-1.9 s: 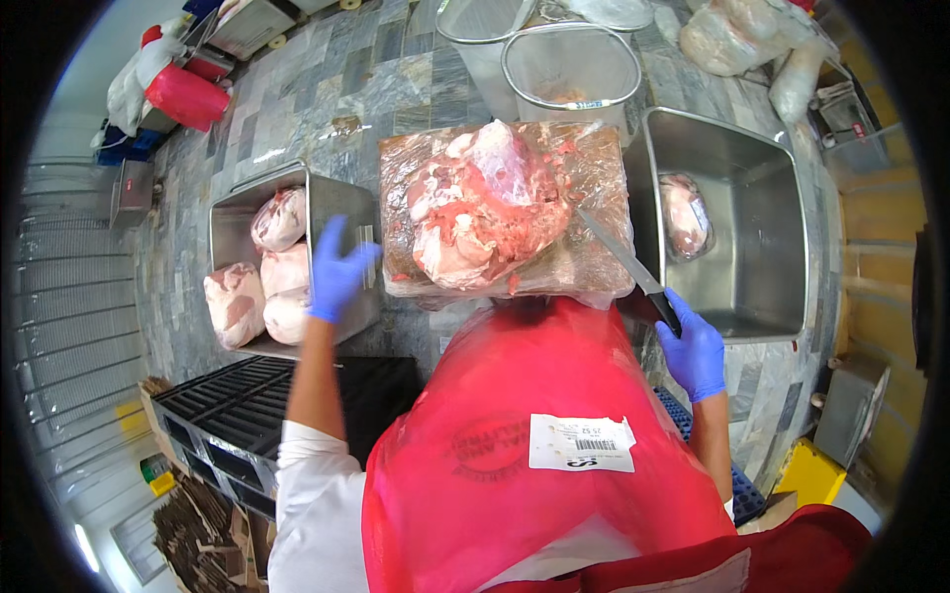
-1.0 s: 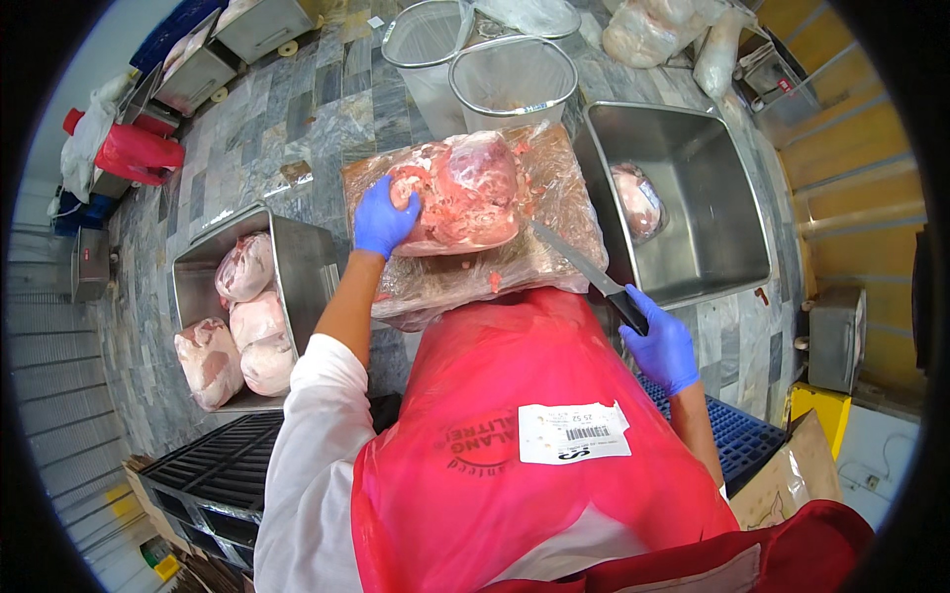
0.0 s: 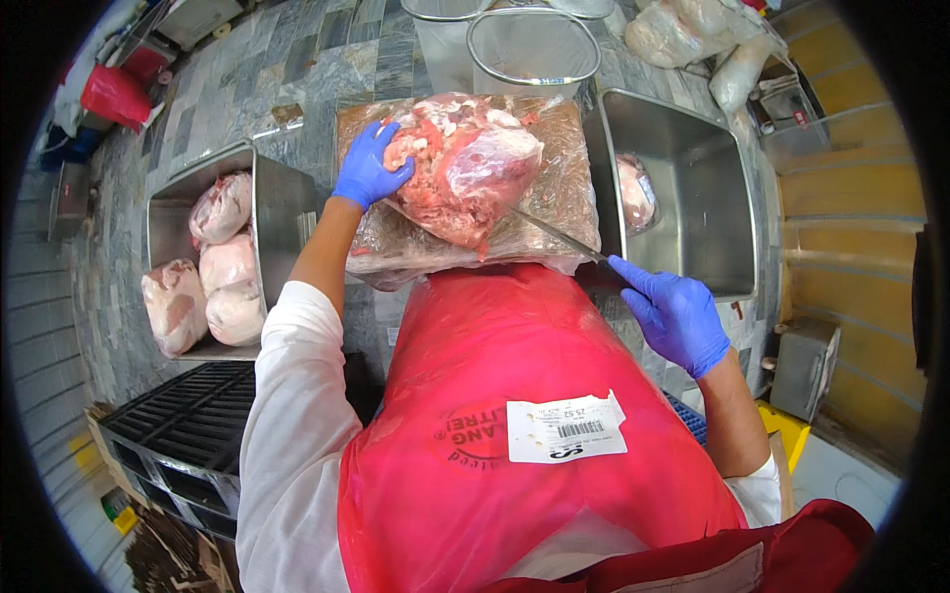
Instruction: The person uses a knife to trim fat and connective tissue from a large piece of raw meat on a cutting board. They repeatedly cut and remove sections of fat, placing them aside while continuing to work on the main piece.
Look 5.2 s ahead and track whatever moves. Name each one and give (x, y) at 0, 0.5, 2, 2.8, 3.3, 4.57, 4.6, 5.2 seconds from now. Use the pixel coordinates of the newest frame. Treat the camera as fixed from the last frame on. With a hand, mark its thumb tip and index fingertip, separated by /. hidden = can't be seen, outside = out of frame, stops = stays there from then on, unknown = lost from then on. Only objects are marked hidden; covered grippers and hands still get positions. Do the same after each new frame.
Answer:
large raw meat cut: (463, 166) (463, 162) (453, 174) (458, 181) (454, 172) (443, 186) (443, 188) (451, 175)
black-handled butcher knife: (582, 248) (566, 236) (601, 201) (572, 155) (525, 174) (594, 132) (593, 136) (547, 182)
left hand: (409, 159)/(395, 125) (420, 159)/(399, 126) (458, 103)/(428, 86) (446, 115)/(410, 106) (410, 118)/(385, 117) (413, 117)/(393, 110) (414, 118)/(393, 111) (420, 108)/(403, 100)
right hand: (631, 296)/(617, 260) (622, 277)/(606, 245) (622, 228)/(613, 210) (612, 183)/(598, 170) (525, 198)/(531, 176) (627, 177)/(608, 151) (624, 180)/(605, 153) (559, 197)/(537, 196)

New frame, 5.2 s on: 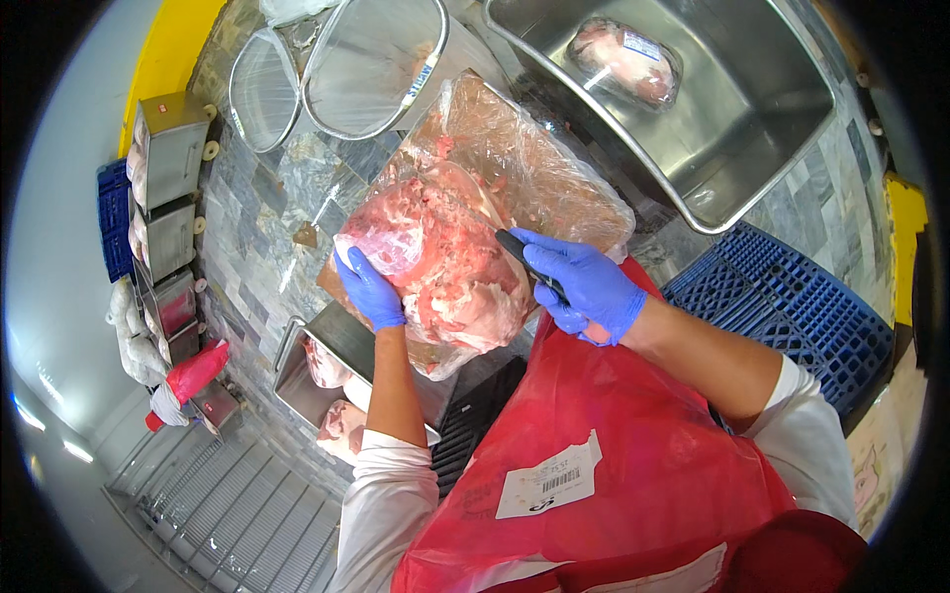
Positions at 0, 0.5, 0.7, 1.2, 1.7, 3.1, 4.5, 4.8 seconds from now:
black-handled butcher knife: (505, 239) (560, 210) (555, 178) (555, 213) (578, 225) (524, 202) (511, 182) (509, 172)
left hand: (352, 251)/(339, 241) (349, 245)/(340, 231) (350, 240)/(340, 224) (363, 225)/(358, 206) (361, 230)/(357, 211) (370, 239)/(349, 239) (394, 221)/(360, 218) (396, 221)/(360, 214)
right hand: (526, 256)/(510, 256) (630, 261)/(605, 223) (627, 212)/(607, 191) (592, 256)/(581, 216) (654, 280)/(627, 235) (573, 214)/(563, 197) (558, 206)/(556, 187) (559, 197)/(558, 192)

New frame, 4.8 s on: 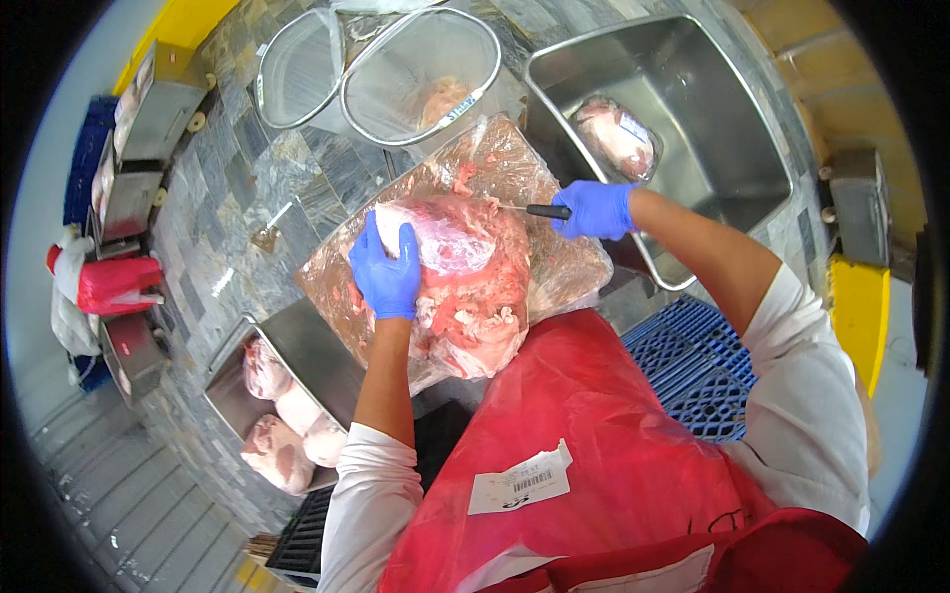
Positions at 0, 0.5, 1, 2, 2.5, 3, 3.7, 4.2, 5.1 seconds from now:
large raw meat cut: (453, 279) (428, 290) (418, 293) (448, 281) (447, 283) (439, 285) (422, 291) (424, 287) (431, 289)
black-handled butcher knife: (527, 209) (526, 244) (582, 249) (585, 233) (586, 268) (552, 280) (580, 283) (540, 250) hidden
left hand: (408, 230)/(371, 214) (357, 247)/(349, 231) (348, 245)/(331, 236) (426, 238)/(384, 212) (425, 233)/(381, 212) (400, 228)/(357, 219) (363, 233)/(320, 244) (379, 305)/(342, 300) (404, 328)/(417, 317)
right hand: (566, 238)/(564, 235) (557, 277)/(560, 277) (628, 286)/(625, 265) (637, 263)/(636, 240) (645, 296)/(640, 268) (590, 312)/(576, 316) (629, 307)/(621, 304) (581, 281)/(579, 257) (492, 291)/(489, 278)

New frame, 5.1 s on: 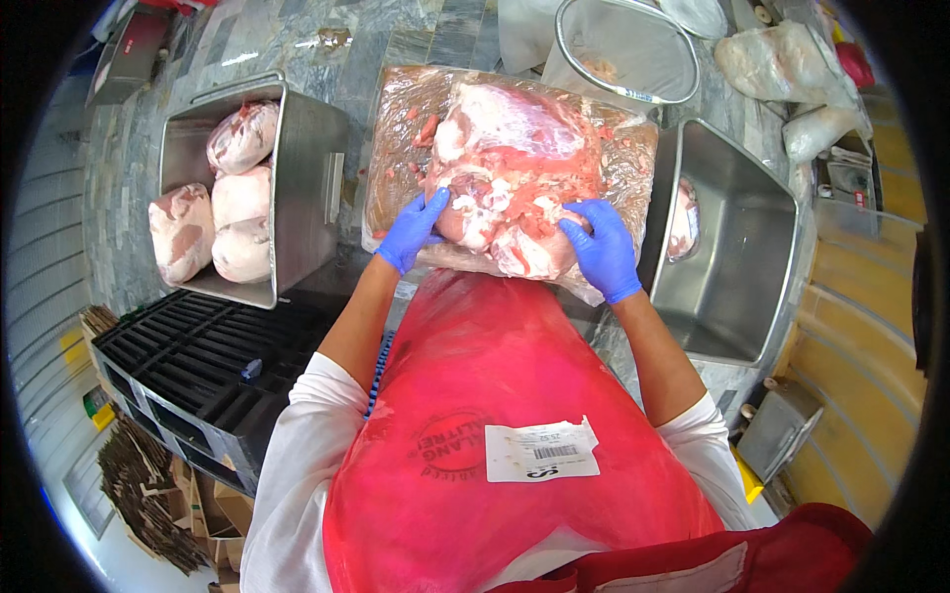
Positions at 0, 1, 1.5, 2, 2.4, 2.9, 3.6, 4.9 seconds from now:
large raw meat cut: (515, 178) (513, 172) (518, 175) (518, 175) (518, 175) (518, 175) (518, 175) (530, 165)
black-handled butcher knife: hidden (613, 251) (611, 236) (615, 242) (650, 247) (581, 230) (460, 198) (590, 218)
left hand: (444, 190)/(452, 193) (441, 166)/(437, 163) (466, 183)/(472, 183) (471, 186)/(459, 181) (480, 183)/(471, 195) (485, 181)/(483, 191) (496, 177)/(494, 182) (499, 161)/(496, 172)
right hand: (563, 223)/(568, 212) (593, 164)/(608, 159) (618, 240)/(640, 235) (610, 275)/(629, 261) (640, 306)/(659, 294) (648, 289)/(641, 244) (627, 219)/(605, 170) (625, 262)/(624, 233)

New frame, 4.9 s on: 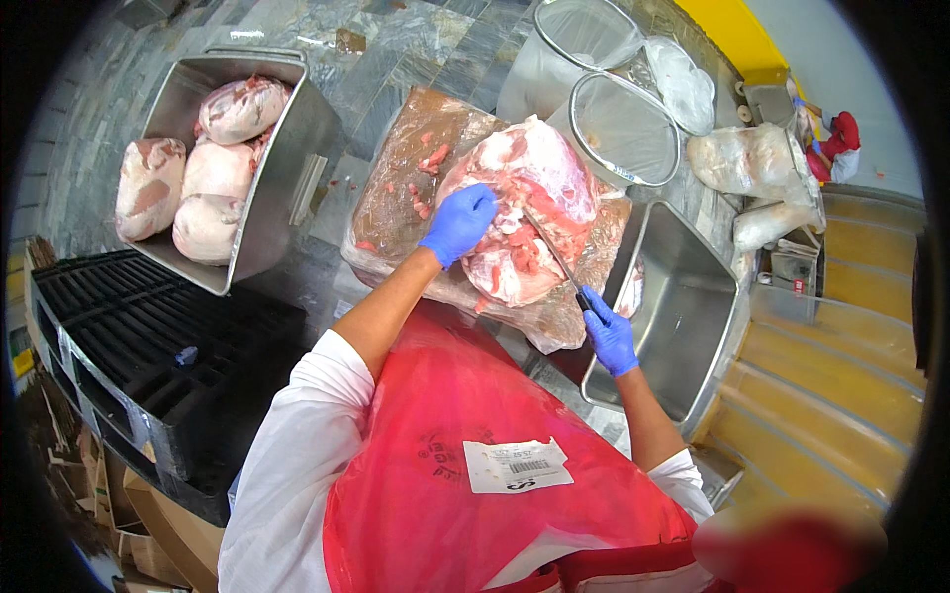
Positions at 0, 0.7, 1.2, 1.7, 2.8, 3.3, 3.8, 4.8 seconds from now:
large raw meat cut: (520, 211) (505, 203) (502, 206) (507, 211) (503, 220) (515, 227) (514, 218) (509, 219)
black-handled butcher knife: (564, 267) (570, 292) (587, 271) (562, 249) (556, 294) (571, 313) (578, 334) (576, 301)
left hand: (492, 201)/(486, 210) (470, 211)/(472, 218) (489, 168)/(490, 159) (530, 141)/(515, 124) (514, 139)/(496, 129) (486, 224)/(488, 193) (475, 213)/(480, 207) (509, 181)/(496, 137)
right hand: (583, 313)/(586, 288) (582, 343)/(589, 309) (625, 331)/(624, 293) (631, 293)/(625, 263) (566, 343)/(575, 314) (570, 364)/(581, 333) (601, 378)/(605, 346) (598, 376)/(590, 334)

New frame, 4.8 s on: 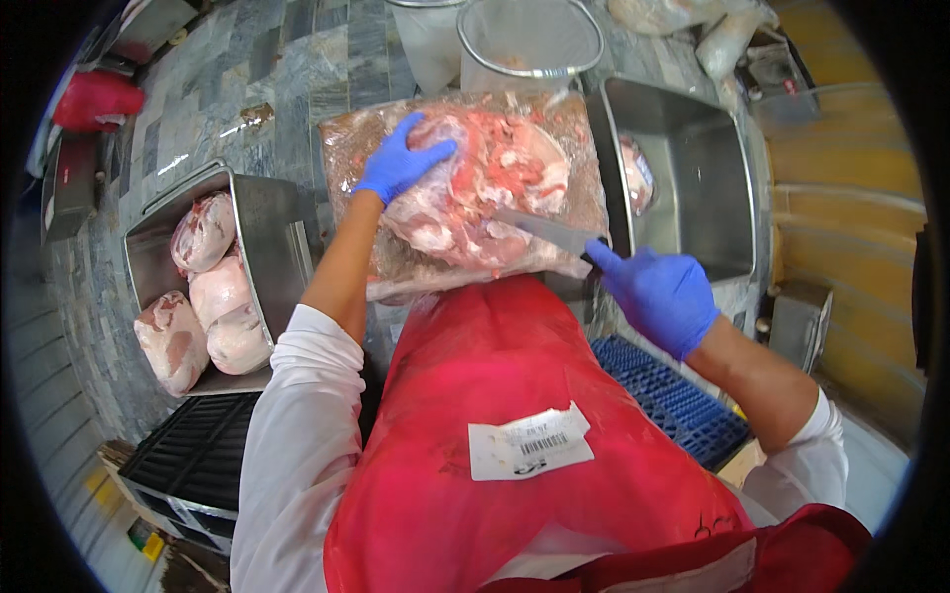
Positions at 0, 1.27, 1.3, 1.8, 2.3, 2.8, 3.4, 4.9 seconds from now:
large raw meat cut: (475, 182) hidden hidden (456, 176) (452, 171) (476, 175) (466, 171) (455, 169)
black-handled butcher knife: (561, 234) (570, 207) (568, 205) (535, 252) (560, 270) (591, 220) (541, 253) (576, 230)
right hand: (628, 288)/(600, 252) (620, 236)/(592, 212) (620, 232)/(590, 207) (563, 296)/(559, 264) (588, 326)/(586, 293) (638, 250)/(617, 227) (563, 304)/(563, 271) (609, 287)/(606, 250)

